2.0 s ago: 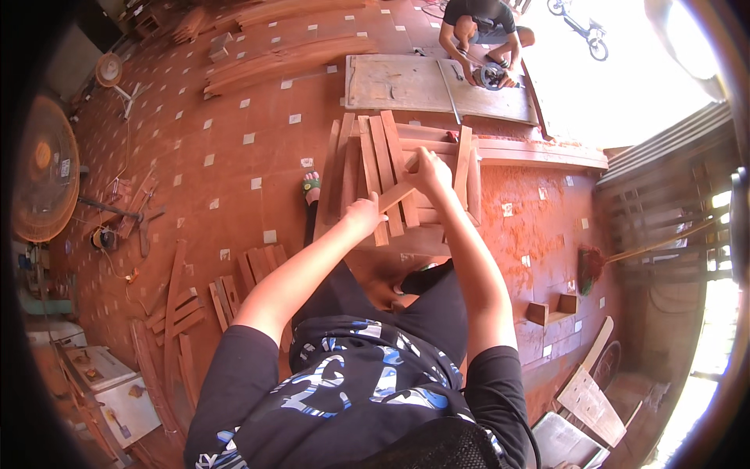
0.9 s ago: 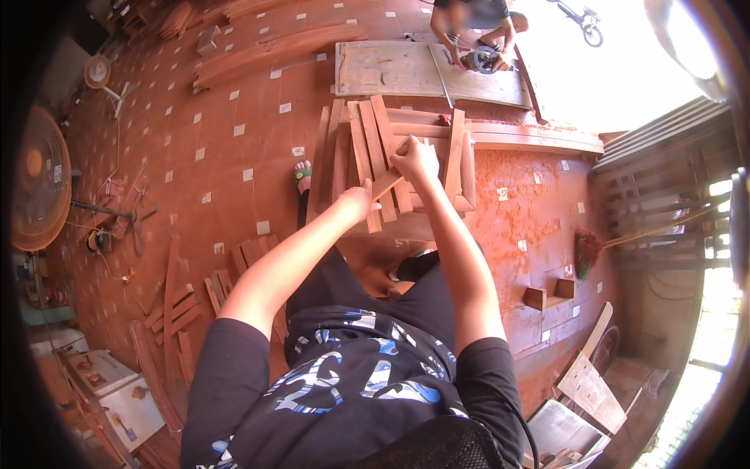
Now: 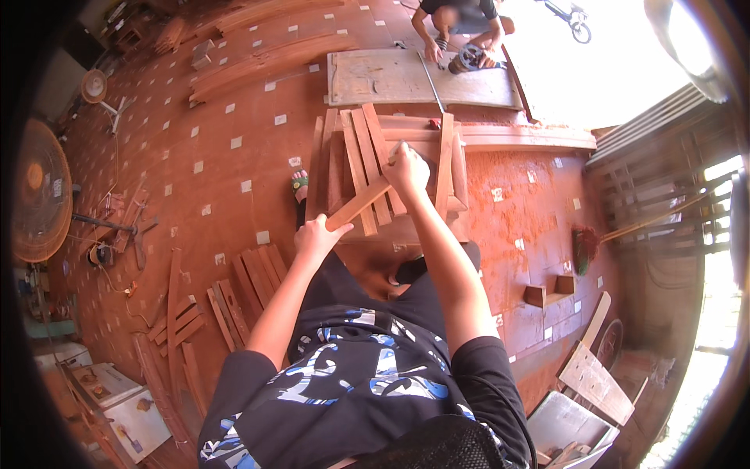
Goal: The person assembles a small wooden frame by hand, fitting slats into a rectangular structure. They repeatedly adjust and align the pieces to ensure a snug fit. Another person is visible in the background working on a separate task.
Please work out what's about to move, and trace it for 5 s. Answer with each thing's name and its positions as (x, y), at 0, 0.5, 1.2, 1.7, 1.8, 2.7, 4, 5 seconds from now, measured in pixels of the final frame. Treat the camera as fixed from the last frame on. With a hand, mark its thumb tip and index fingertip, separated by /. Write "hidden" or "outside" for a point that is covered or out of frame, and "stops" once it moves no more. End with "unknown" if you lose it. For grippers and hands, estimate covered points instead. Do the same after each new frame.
wooden slat: (368, 196) (382, 191) (394, 191) (409, 188) (410, 187) (408, 188) (412, 186) (394, 193)
left hand: (354, 226)/(327, 227) (364, 213)/(337, 209) (369, 195)/(347, 211) (374, 183)/(354, 166) (375, 183)/(355, 162) (371, 184)/(360, 167) (374, 185)/(374, 166) (371, 185)/(372, 164)
right hand: (390, 165)/(400, 155) (409, 167)/(421, 159) (416, 169)/(423, 161) (437, 168)/(445, 163) (438, 169)/(446, 164) (443, 167)/(452, 162) (427, 171)/(433, 167) (404, 176)/(404, 173)

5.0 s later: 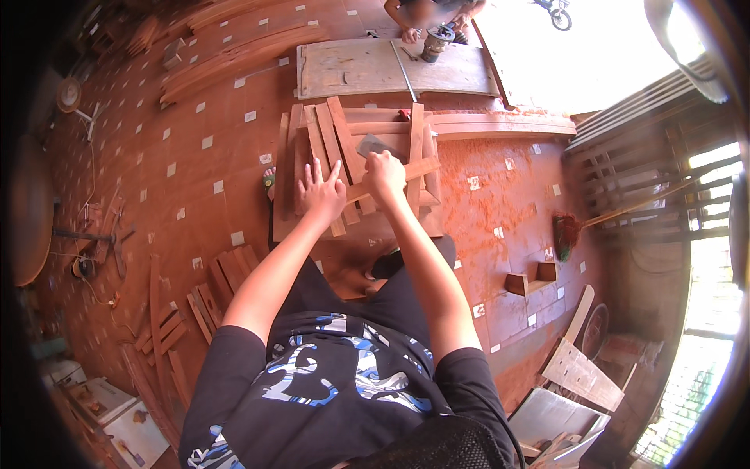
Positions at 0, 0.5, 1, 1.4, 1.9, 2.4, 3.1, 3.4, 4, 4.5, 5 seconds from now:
wooden slat: (361, 189) (372, 186) (367, 188) (372, 185) (373, 185) (373, 186) (393, 178) (396, 176) (375, 182) (372, 185) (385, 178)
left hand: (337, 181)/(338, 159) (341, 180)/(336, 159) (339, 181)/(336, 159) (337, 182)/(335, 159) (338, 183)/(335, 159) (337, 183)/(335, 159) (339, 183)/(335, 160) (315, 185)/(307, 181) (303, 198)/(318, 198) (306, 197)/(319, 213) (307, 200)/(328, 207)
right hand: (371, 171)/(371, 167) (408, 155)/(408, 149) (375, 172)/(370, 161) (391, 164)/(389, 153) (389, 163)/(387, 124) (405, 156)/(406, 139) (352, 176)/(355, 155) (357, 170)/(362, 154) (334, 181)/(329, 166) (386, 162)/(383, 150) (345, 178)/(340, 166)

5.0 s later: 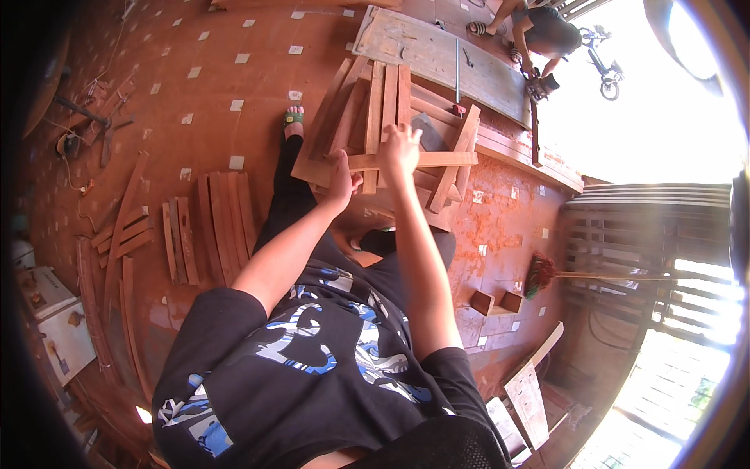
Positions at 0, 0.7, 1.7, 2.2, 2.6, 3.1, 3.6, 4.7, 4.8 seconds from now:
cylindrical sanding block: hidden (435, 142) (441, 168) (434, 166) (373, 157) (400, 160) (457, 163) (417, 161) (399, 158)
right hand: (388, 143)/(386, 131) (428, 144)/(435, 137) (435, 163)/(458, 164) (423, 168)/(445, 171) (362, 165)/(389, 165) (390, 167)/(414, 170) (441, 162)/(464, 172) (402, 166)/(426, 171) (385, 165)/(411, 168)

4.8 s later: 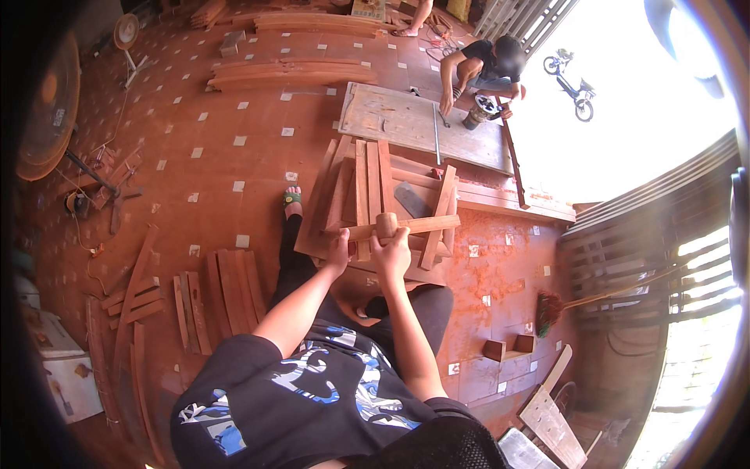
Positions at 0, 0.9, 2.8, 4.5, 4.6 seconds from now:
cylindrical sanding block: (387, 225) (367, 230) (388, 228) (443, 230) (439, 231)
right hand: (376, 233)/(399, 232) (359, 238)/(381, 235) (382, 237)/(403, 230) (429, 233)/(448, 236) (429, 234)/(449, 237)

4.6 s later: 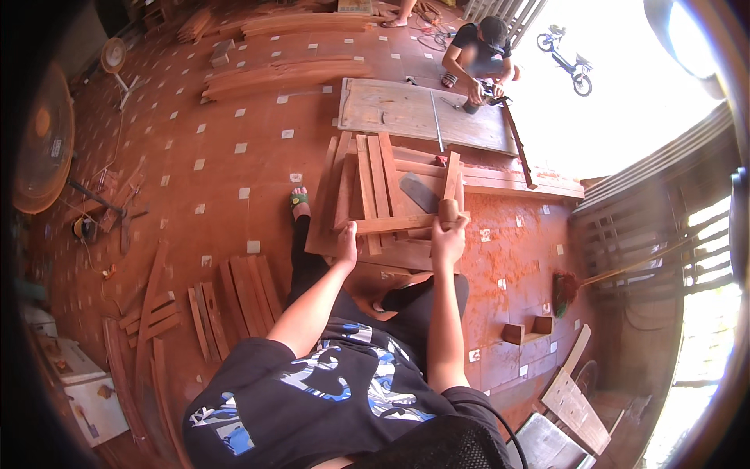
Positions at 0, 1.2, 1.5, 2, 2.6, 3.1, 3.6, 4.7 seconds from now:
cylindrical sanding block: (448, 213) (382, 211) (471, 228) (474, 232) (423, 220) (422, 214) (382, 217) (430, 214)
left hand: (350, 219)/(357, 235) (343, 212)/(351, 220) (346, 212)/(352, 214) (349, 213)/(354, 207) (350, 211)/(354, 213) (343, 212)/(347, 214) stops
right hand: (437, 218)/(458, 219) (373, 225)/(394, 218) (459, 228)/(479, 232) (464, 230)/(486, 234) (410, 226)/(433, 228) (407, 223)/(430, 224) (369, 227)/(393, 226) (417, 223)/(443, 225)

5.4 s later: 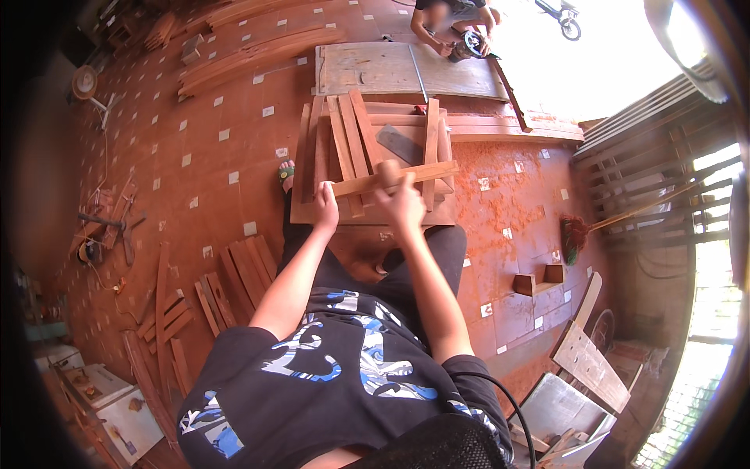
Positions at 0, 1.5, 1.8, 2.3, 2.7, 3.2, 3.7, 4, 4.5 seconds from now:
cylindrical sanding block: (389, 175) (368, 180) (362, 183) (403, 187) (410, 186) (415, 183) (423, 185) (436, 188) (477, 174)
right hand: (375, 191)/(405, 181) (355, 193)/(387, 185) (356, 188)/(367, 194) (401, 198)/(395, 183) (416, 192)/(401, 180) (433, 184)/(407, 180) (438, 180)/(413, 176) (448, 180)/(427, 176) (466, 173)/(487, 165)

